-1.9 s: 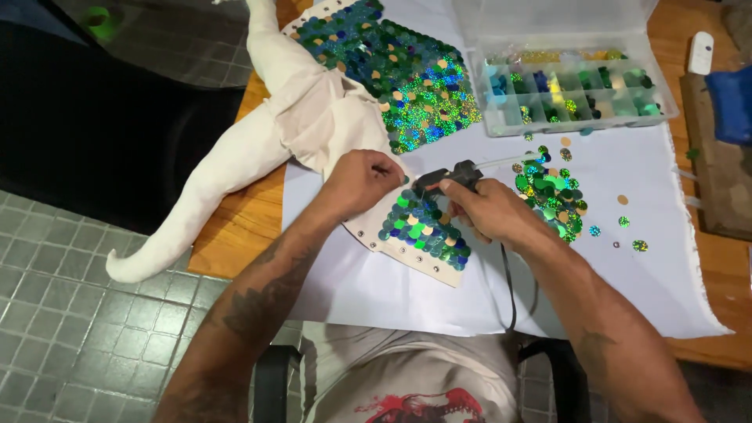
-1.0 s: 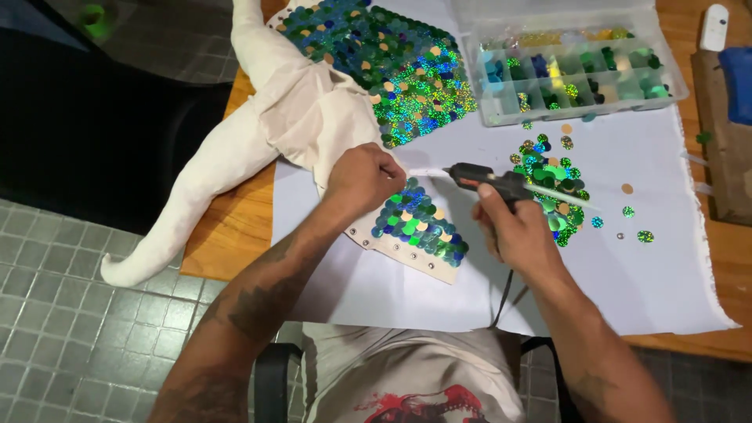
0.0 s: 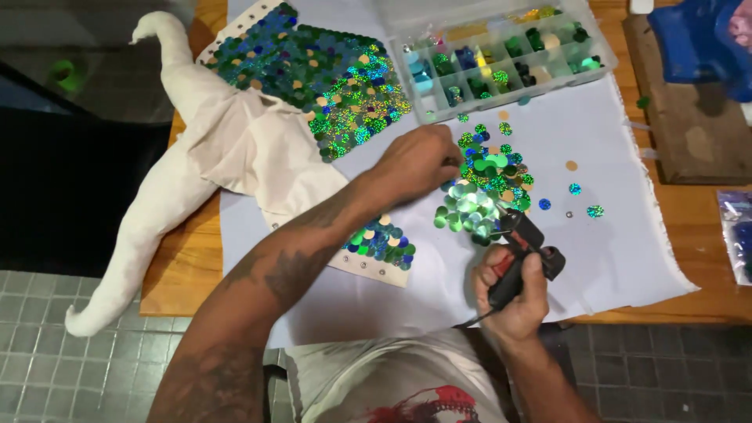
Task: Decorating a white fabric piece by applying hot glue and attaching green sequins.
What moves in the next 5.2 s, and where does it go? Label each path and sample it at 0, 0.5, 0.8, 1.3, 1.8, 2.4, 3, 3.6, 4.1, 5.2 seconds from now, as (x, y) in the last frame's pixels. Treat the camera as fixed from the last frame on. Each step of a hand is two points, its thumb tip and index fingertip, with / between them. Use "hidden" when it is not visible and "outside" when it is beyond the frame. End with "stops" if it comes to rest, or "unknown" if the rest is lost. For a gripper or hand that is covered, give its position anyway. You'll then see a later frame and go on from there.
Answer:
black hot glue gun: (525, 242) (523, 242) (518, 240) (466, 205) (408, 176) (373, 174) (408, 177) (486, 225) (496, 235) (477, 237)
green sequin: hidden hidden (460, 157) (391, 154) (343, 174) (339, 180) (348, 187) stops
green sequin: (413, 182) (413, 182) (413, 182) (413, 182) (413, 182) (413, 182) (413, 182) (413, 182) (413, 182) (395, 184)
left hand: (456, 174)/(460, 165) (455, 169)/(465, 168) (456, 168)/(457, 168) (387, 151)/(389, 152) (343, 178)/(342, 172) (339, 180)/(339, 178) (343, 187)/(343, 187) (347, 188)/(341, 180) (386, 162)/(394, 152) (397, 186)/(395, 180)
right hand: (534, 259)/(493, 263) (528, 260)/(494, 254) (529, 249)/(487, 257) (470, 212)/(449, 239) (399, 181)/(410, 212) (370, 182)/(386, 212) (393, 187)/(404, 221) (493, 236)/(462, 237) (506, 247)/(472, 256) (482, 241)/(454, 256)

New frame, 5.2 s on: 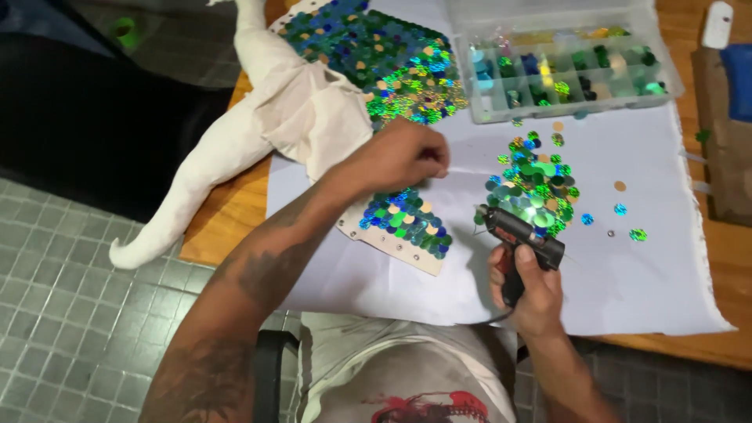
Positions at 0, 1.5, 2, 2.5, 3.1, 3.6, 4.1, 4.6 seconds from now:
black hot glue gun: (521, 234) (384, 201) (390, 197) (393, 198) (437, 190) (454, 186) (453, 193) (390, 211)
white fabric piece with stuffed horns: (315, 120) (315, 120) (315, 120) (315, 120) (309, 118) (292, 129) (305, 131) (296, 128)
green sequin: (444, 172) (345, 215) (340, 211) (294, 169) (281, 127) (228, 93) (267, 58) (353, 219)
left hand: (445, 174)/(444, 168) (335, 218)/(337, 215) (331, 214)/(333, 212) (288, 171)/(285, 166) (273, 129)/(271, 130) (211, 97)/(223, 101) (263, 52)/(263, 59) (342, 218)/(343, 217)
right hand: (526, 237)/(492, 250) (381, 206)/(397, 239) (388, 203)/(405, 236) (387, 204)/(404, 236) (428, 209)/(415, 207) (444, 207)/(432, 203) (444, 212)/(428, 200) (387, 215)/(405, 248)

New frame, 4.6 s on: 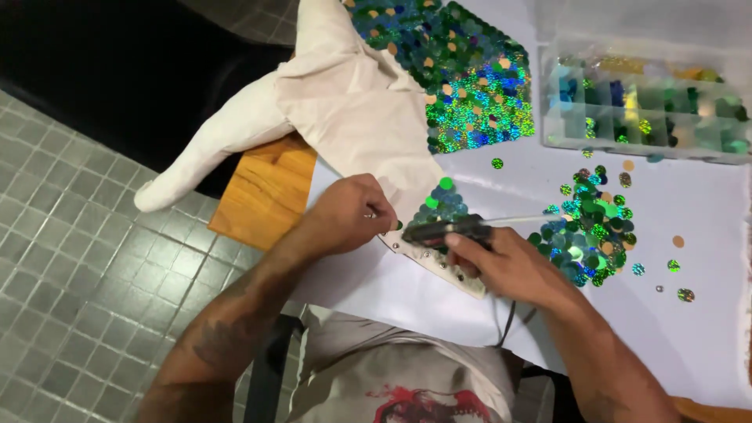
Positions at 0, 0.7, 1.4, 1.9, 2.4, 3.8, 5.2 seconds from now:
black hot glue gun: (450, 231) (437, 225) (501, 230) (631, 276) (705, 316) (447, 219) (692, 302)
dark blue-green sequin: hidden hidden hidden hidden (551, 213) (403, 216) hidden
left hand: (390, 223)/(390, 221) (392, 228)/(390, 226) (398, 230)/(394, 219) (411, 225)/(406, 216) (544, 224)/(559, 214) (396, 215)/(395, 213) (466, 217)/(468, 211)
right hand: (447, 235)/(457, 272) (428, 234)/(447, 274) (510, 237)/(484, 262) (665, 292)/(596, 298) (729, 336)/(664, 332) (440, 224)/(452, 263) (712, 322)/(653, 318)

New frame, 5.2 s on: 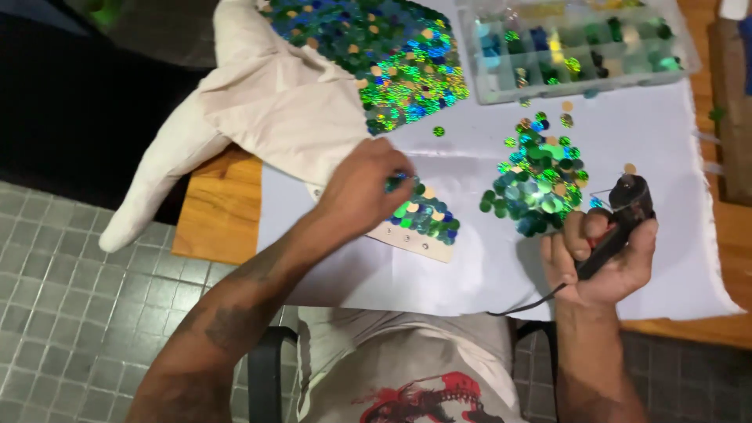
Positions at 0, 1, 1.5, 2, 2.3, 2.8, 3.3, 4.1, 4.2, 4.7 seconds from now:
black hot glue gun: (625, 211) (466, 196) (395, 181) (396, 182) (438, 166) (481, 176) (577, 206) (585, 216) (597, 209) (638, 221)
green sequin: hidden (383, 155) (351, 187) (361, 192) (366, 193) (368, 197) hidden hidden hidden hidden
left hand: (410, 183)/(411, 177) (390, 167)/(382, 160) (342, 188)/(344, 186) (354, 191)/(352, 192) (361, 189)/(359, 193) (360, 192)/(358, 198) (362, 194)/(358, 185) (481, 203)/(480, 200) (479, 199)/(490, 189) (509, 182)/(508, 177)
right hand: (648, 227)/(592, 235) (463, 204)/(467, 235) (387, 187)/(406, 221) (389, 186)/(420, 220) (427, 173)/(435, 215) (473, 181)/(470, 217) (593, 221)/(545, 227) (595, 231)/(549, 234) (600, 229)/(564, 216) (649, 237)/(593, 242)

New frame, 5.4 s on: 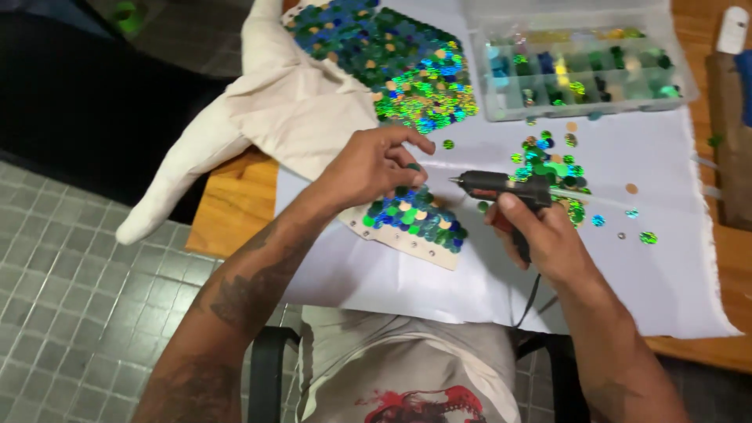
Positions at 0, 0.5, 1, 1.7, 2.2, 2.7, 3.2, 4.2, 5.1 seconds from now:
black hot glue gun: (508, 188) (420, 188) (415, 183) (409, 182) (407, 184) (457, 174) (484, 173) (411, 178) (464, 169)
green sequin: (414, 168) (358, 190) (358, 190) (364, 187) (373, 195) (380, 197) (378, 198) hidden hidden
glittery blue sequin: hidden hidden hidden (350, 227) (350, 227) (350, 227) (350, 227) (373, 191) (383, 191)
left hand: (422, 181)/(429, 151) (355, 198)/(357, 187) (358, 214)/(354, 186) (357, 189)/(359, 187) (365, 190)/(368, 189) (374, 195)/(377, 197) (369, 193)/(372, 184) (368, 194)/(371, 189) (378, 189)/(376, 181)
right hand: (501, 189)/(487, 217) (417, 200)/(429, 227) (414, 189)/(423, 219) (404, 190)/(416, 221) (400, 193)/(424, 222) (452, 181)/(454, 216) (487, 173)/(470, 205) (402, 184)/(419, 219) (468, 176)/(459, 203)

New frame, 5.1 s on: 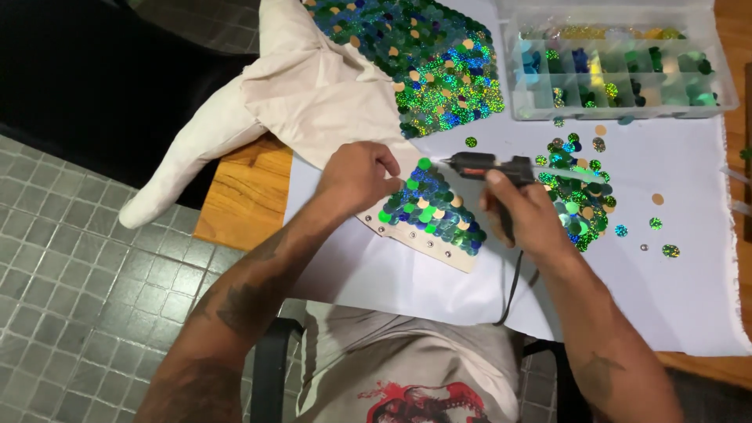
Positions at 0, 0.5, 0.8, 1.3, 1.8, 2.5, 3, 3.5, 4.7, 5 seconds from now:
black hot glue gun: (491, 168) (631, 160) (623, 160) (544, 167) (445, 169) (442, 164) (519, 154) (629, 154) (462, 163) (445, 158)
glittery green sequin: (471, 142) (471, 142) (478, 136) (455, 144) (399, 174) (402, 175) hidden hidden hidden hidden
left hand: (397, 184)/(395, 175) (438, 163)/(443, 157) (475, 148)/(487, 138) (462, 135)/(461, 133) (392, 171)/(390, 169) (395, 174)/(397, 177) (401, 177)/(400, 167) (424, 165)/(419, 160) (397, 163)/(398, 158) (393, 165)/(394, 159)
right hand: (495, 176)/(483, 203) (655, 175)/(590, 194) (640, 174)/(581, 192) (550, 174)/(516, 198) (440, 179)/(454, 212) (430, 171)/(451, 210) (529, 157)/(491, 179) (660, 165)/(597, 175) (459, 172)/(469, 201) (439, 168)/(454, 203)

